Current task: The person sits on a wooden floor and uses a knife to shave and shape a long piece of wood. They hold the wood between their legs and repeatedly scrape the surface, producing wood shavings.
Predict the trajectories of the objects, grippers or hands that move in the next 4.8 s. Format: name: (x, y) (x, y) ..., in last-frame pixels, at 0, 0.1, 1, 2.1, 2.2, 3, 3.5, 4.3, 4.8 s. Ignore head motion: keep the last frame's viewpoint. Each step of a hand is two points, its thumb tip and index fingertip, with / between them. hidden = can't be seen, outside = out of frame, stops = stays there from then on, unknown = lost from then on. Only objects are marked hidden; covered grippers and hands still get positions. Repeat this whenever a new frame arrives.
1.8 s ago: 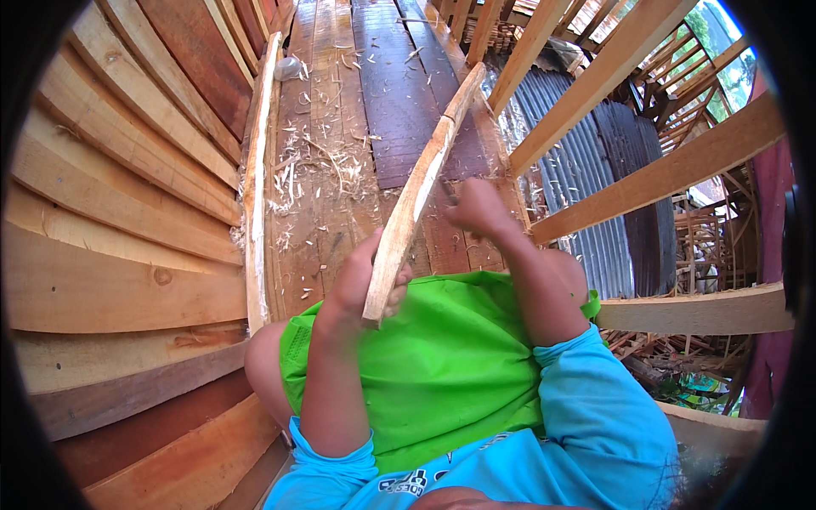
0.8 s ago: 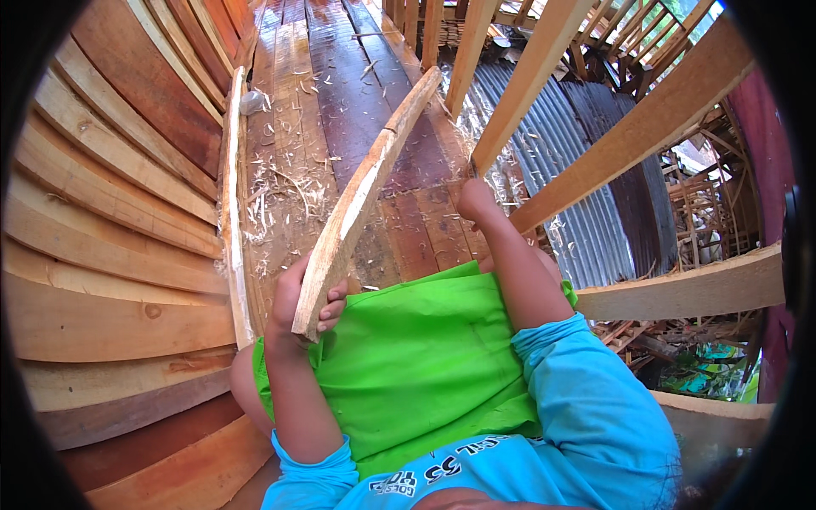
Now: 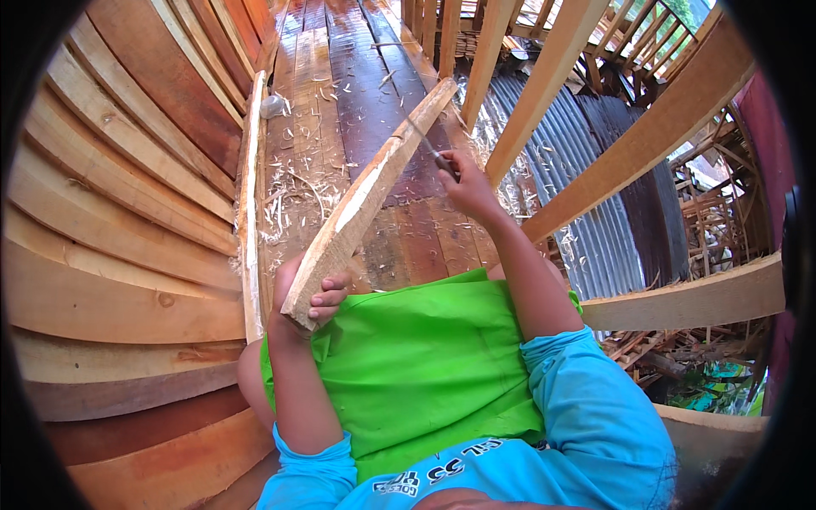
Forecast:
dark-handled knife: (433, 153) (408, 169) (389, 172) (364, 205) (366, 210) (352, 264) (368, 224) (353, 259) (354, 255)
left hand: (316, 247)/(347, 250) (311, 245)/(343, 253) (307, 245)/(338, 257) (321, 249)/(344, 264) (324, 248)/(345, 263) (330, 255)/(360, 275) (342, 249)/(366, 267) (344, 265)/(361, 280) (344, 265)/(363, 276)
right hand: (438, 175)/(440, 162) (420, 188)/(418, 175) (410, 193)/(406, 181) (388, 215)/(391, 211) (382, 221)/(393, 223) (368, 242)/(391, 263) (389, 209)/(405, 228) (375, 238)/(401, 259) (376, 233)/(400, 252)

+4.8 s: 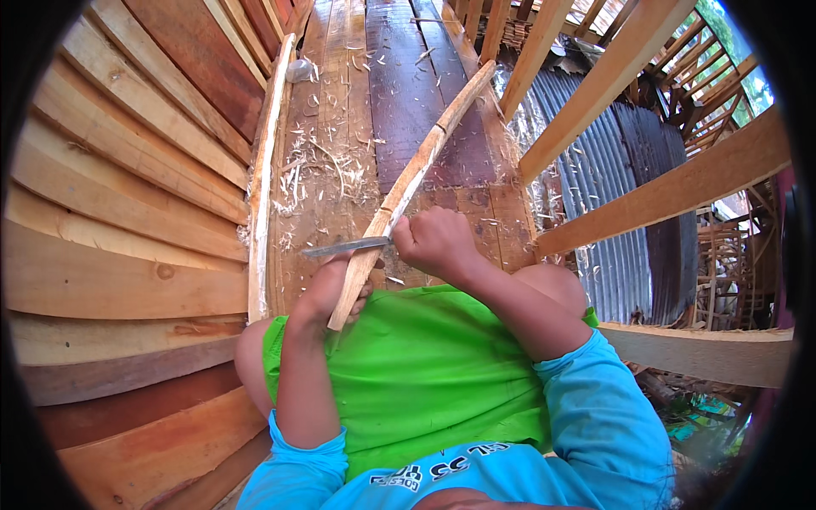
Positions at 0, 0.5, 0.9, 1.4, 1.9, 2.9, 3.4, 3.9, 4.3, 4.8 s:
long carved wooden stick: (403, 190) (402, 186) (399, 187) (406, 186) (403, 188) (418, 183) (417, 177) (420, 175) (413, 176) (411, 180)
dark-handled knife: (374, 242) (375, 232) (382, 216) (389, 212) (375, 227) (391, 210) (395, 207) (397, 199) (390, 206) (405, 190)
left hand: (362, 251)/(380, 265) (349, 245)/(375, 263) (351, 242)/(376, 261) (360, 246)/(385, 260) (357, 242)/(384, 258) (354, 242)/(385, 265) (355, 236)/(382, 256) (359, 230)/(381, 252) (356, 234)/(386, 252) (359, 215)/(397, 238)
right hand: (401, 222)/(424, 244) (402, 212)/(422, 230) (411, 198)/(426, 216) (415, 194)/(430, 215) (415, 199)/(431, 222) (426, 199)/(437, 221) (415, 189)/(432, 213) (403, 200)/(430, 215) (412, 200)/(433, 212) (425, 189)/(439, 210)

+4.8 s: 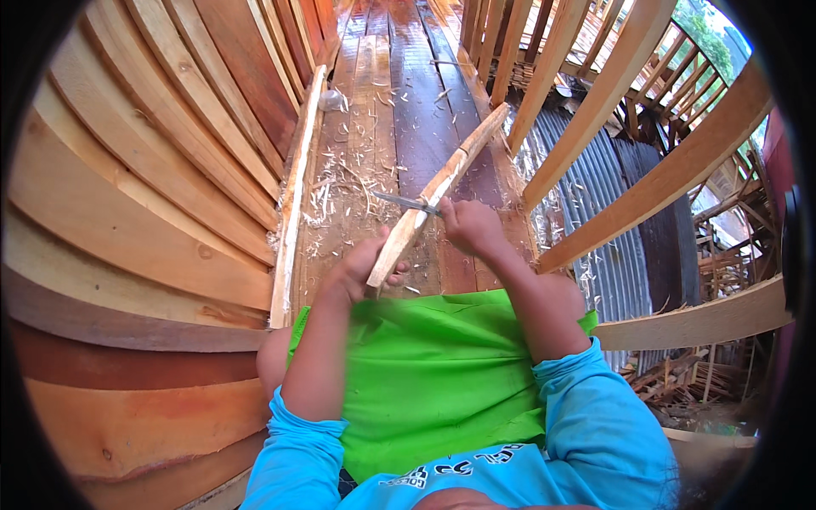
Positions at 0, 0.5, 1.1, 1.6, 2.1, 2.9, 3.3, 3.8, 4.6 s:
dark-handled knife: (425, 207) (421, 201) (408, 219) (391, 237) (414, 203) (421, 209) (425, 212) (411, 201) (406, 213)
left hand: (387, 222)/(416, 245) (393, 233)/(416, 247) (380, 253)/(409, 266) (375, 248)/(402, 262) stops
right hand: (442, 205)/(453, 226) (447, 195)/(456, 217) (436, 208)/(448, 230) (420, 217)/(437, 240) (440, 200)/(447, 224) (435, 195)/(447, 201) (412, 212)/(438, 224) (415, 206)/(446, 230) (476, 155)/(472, 159)

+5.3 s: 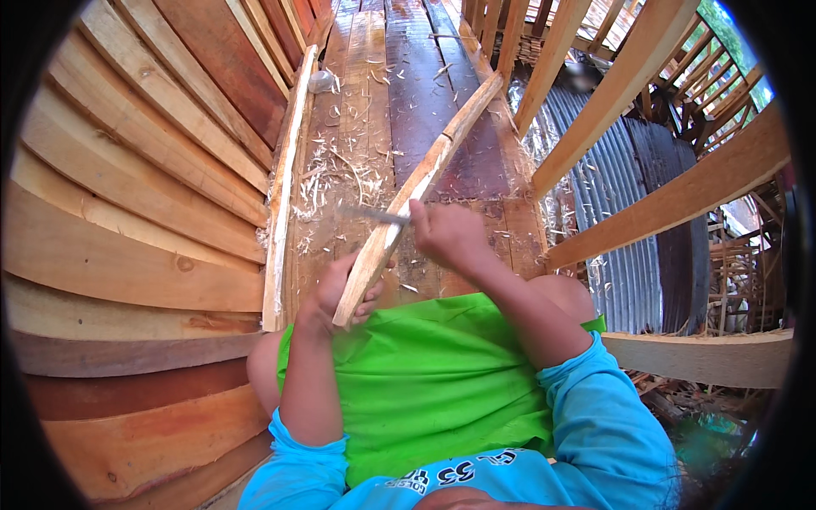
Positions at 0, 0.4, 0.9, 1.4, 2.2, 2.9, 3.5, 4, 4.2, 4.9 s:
dark-handled knife: (395, 219) (393, 221) (425, 184) (420, 189) (389, 223) (393, 219) (411, 201) (397, 214) (387, 220) (420, 189)
left hand: (364, 250)/(393, 266) (366, 256)/(395, 267) (369, 256)/(397, 266) (359, 250)/(392, 261) (363, 255)/(395, 266) (368, 256)/(401, 266) (364, 252)/(396, 264) (368, 254)/(400, 266) (363, 253)/(395, 266) (376, 245)/(407, 257)
right hand: (417, 208)/(434, 235) (424, 207)/(434, 230) (447, 187)/(452, 214) (443, 192)/(456, 214) (419, 203)/(433, 228) (428, 205)/(437, 226) (435, 192)/(442, 216) (425, 198)/(438, 224) (415, 210)/(429, 233) (441, 181)/(450, 205)

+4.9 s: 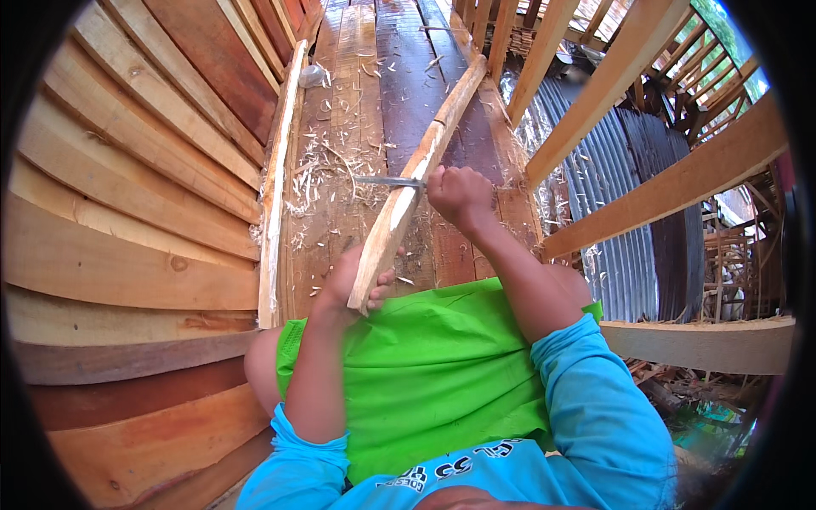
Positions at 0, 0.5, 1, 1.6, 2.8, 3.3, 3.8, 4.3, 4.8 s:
dark-handled knife: (411, 182) (405, 188) (400, 194) (422, 157) (428, 173) (434, 154) (439, 135) (433, 139) (424, 150)
left hand: (368, 240)/(400, 251) (368, 246)/(400, 259) (362, 240)/(393, 252) (365, 242)/(398, 253) (366, 241)/(396, 252) (369, 246)/(399, 256) (363, 245)/(394, 256) (356, 245)/(387, 259) (341, 236)/(375, 250)
right hand: (431, 173)/(440, 197) (448, 168)/(455, 190) (423, 186)/(435, 207) (435, 162)/(441, 175) (425, 162)/(446, 190) (520, 124)/(506, 142) (443, 150)/(438, 159) (440, 155)/(437, 163) (432, 163)/(432, 170)

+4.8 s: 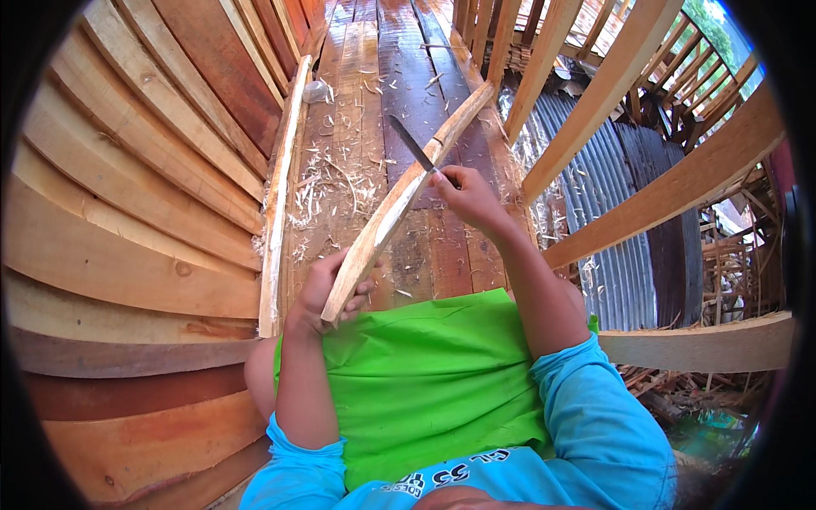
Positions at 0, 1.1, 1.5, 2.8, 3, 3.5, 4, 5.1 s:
dark-handled knife: (427, 164) (357, 253) (366, 272) (379, 246) (379, 247) (369, 251) (374, 254) (373, 233)
left hand: (346, 245)/(378, 260) (338, 251)/(367, 257) (343, 258)/(372, 268) (349, 250)/(384, 263) (358, 247)/(386, 263) (353, 254)/(390, 264) stops
right hand: (435, 178)/(434, 185) (378, 253)/(396, 266) (386, 250)/(404, 272) (394, 223)/(415, 244) (396, 242)/(422, 265) (388, 253)/(399, 263) (389, 248)/(424, 277) (379, 249)/(401, 252)

